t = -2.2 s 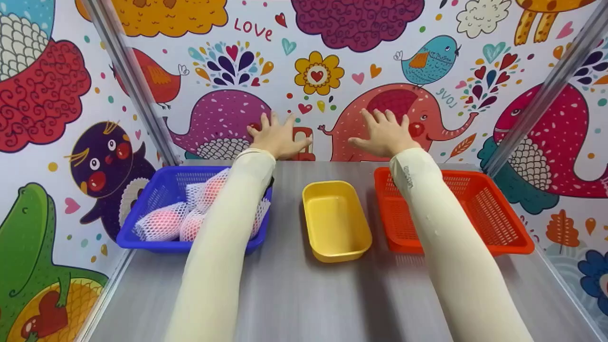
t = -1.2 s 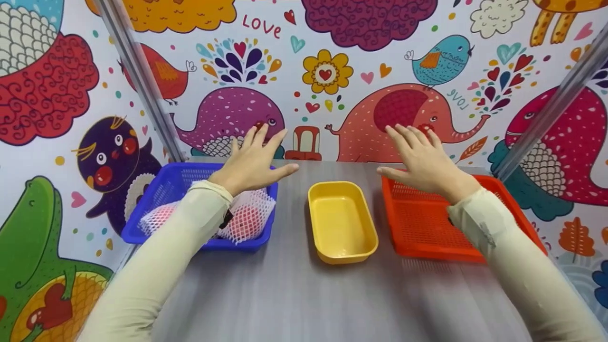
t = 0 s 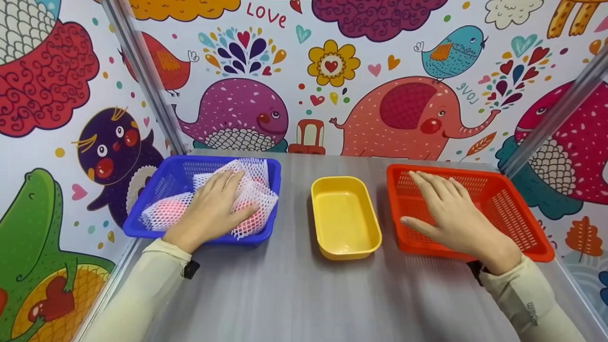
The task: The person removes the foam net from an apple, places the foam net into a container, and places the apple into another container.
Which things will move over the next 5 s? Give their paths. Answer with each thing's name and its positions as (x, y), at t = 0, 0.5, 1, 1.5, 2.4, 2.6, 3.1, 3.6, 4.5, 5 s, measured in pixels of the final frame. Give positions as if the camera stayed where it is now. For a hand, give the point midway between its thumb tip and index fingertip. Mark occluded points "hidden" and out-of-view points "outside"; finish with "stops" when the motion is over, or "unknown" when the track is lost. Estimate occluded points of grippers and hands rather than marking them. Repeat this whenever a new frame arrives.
red apple: (249, 215) (249, 215) (249, 209) (252, 204) (298, 252) (308, 272) (311, 286) (309, 289) (330, 290) (338, 287)
white foam net: (254, 208) (254, 208) (254, 204) (258, 202) (309, 251) (320, 271) (321, 286) (320, 289) (337, 295) (341, 294)
left hand: (249, 192) (241, 206) (251, 212) (250, 211) (303, 255) (311, 274) (315, 289) (313, 291) (331, 299) (330, 295)
right hand: (406, 202) (401, 204) (395, 210) (397, 213) (389, 239) (386, 251) (378, 271) (365, 289) (340, 306) (344, 307)

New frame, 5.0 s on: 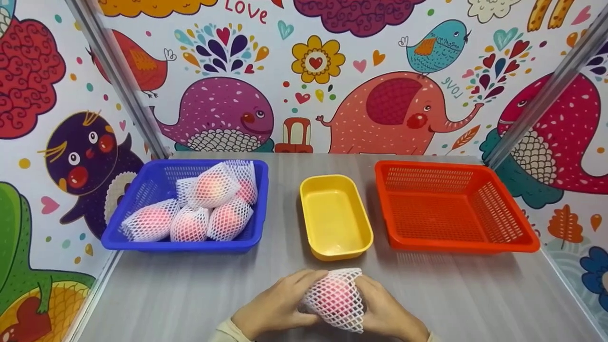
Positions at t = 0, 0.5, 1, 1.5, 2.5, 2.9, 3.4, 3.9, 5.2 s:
red apple: (333, 296) (342, 292) (368, 287) (373, 289) (372, 293) (368, 294) (364, 299) (364, 295) (425, 219)
white foam net: (336, 299) (339, 297) (328, 282) (334, 215) (330, 193) (334, 196) (332, 217) stops
left hand: (324, 299) (312, 303) (300, 282) (311, 215) (314, 192) (320, 203) (308, 266) (302, 281) (297, 289)
right hand: (339, 309) (344, 300) (369, 294) (375, 293) (372, 300) (368, 300) (363, 304) (365, 299) (424, 225)

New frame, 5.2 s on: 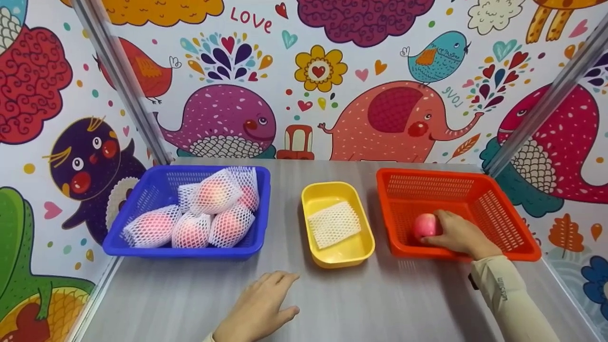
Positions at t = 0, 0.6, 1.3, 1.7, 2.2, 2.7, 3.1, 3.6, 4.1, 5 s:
red apple: (427, 227) (422, 233) (408, 225) stops
red apple: (216, 194) (216, 194) (216, 194) (216, 194) (216, 194) (216, 194) (217, 190) (221, 190) (224, 185) (306, 268)
white foam net: (218, 192) (218, 192) (218, 192) (218, 192) (218, 192) (218, 192) (224, 188) (228, 187) (230, 183) (313, 268)
left hand: (298, 297) (297, 301) (303, 303) (302, 297) (266, 241) (228, 193) (217, 190) (222, 195) (224, 189) (306, 272)
right hand: (425, 233) (427, 229) (406, 264) (401, 272) (393, 277) (383, 287) (374, 295) (372, 302) (368, 304) (371, 308)

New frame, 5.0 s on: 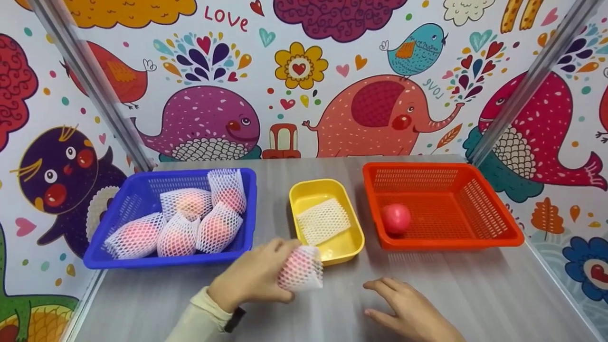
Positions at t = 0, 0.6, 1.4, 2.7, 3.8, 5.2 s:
red apple: (295, 269) (314, 302) (316, 295) (337, 306) (354, 292) (348, 306)
white foam net: (302, 269) (320, 303) (322, 297) (339, 310) (319, 287) (331, 239)
left hand: (296, 273) (315, 305) (312, 299) (336, 313) (295, 283) (312, 242)
right hand: (363, 304) (363, 309) (361, 306) (342, 313) (358, 300) (352, 312)

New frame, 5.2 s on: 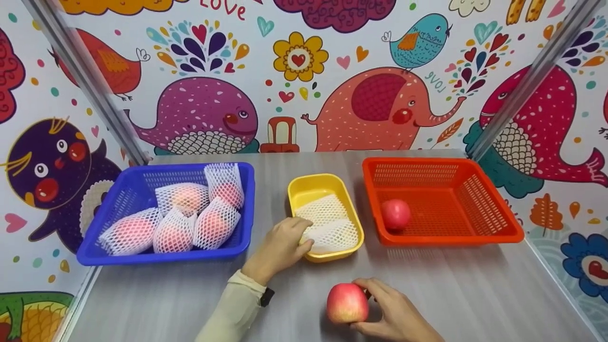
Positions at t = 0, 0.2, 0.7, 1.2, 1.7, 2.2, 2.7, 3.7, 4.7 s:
red apple: (348, 304) (345, 305) (343, 304) (376, 263) (426, 215) (418, 221) (414, 204) stops
left hand: (312, 238) (307, 257) (302, 295) (305, 295) (304, 299) (303, 301) (303, 302) (307, 302) (231, 215)
right hand: (351, 309) (349, 309) (348, 307) (384, 267) (431, 222) (425, 226) (423, 227) (366, 280) (360, 289)

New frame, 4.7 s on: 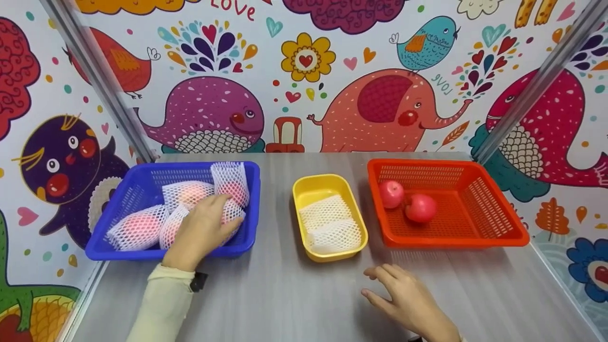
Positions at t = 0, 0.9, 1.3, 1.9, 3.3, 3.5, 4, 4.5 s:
apple in white foam net: (225, 219) (224, 218) (225, 216) (226, 210) (303, 269) (312, 285) (315, 293) (316, 291)
left hand: (237, 213) (225, 221) (224, 220) (220, 218) (300, 272) (309, 288) (313, 299) (312, 295)
right hand: (364, 289) (358, 296) (356, 298) stops

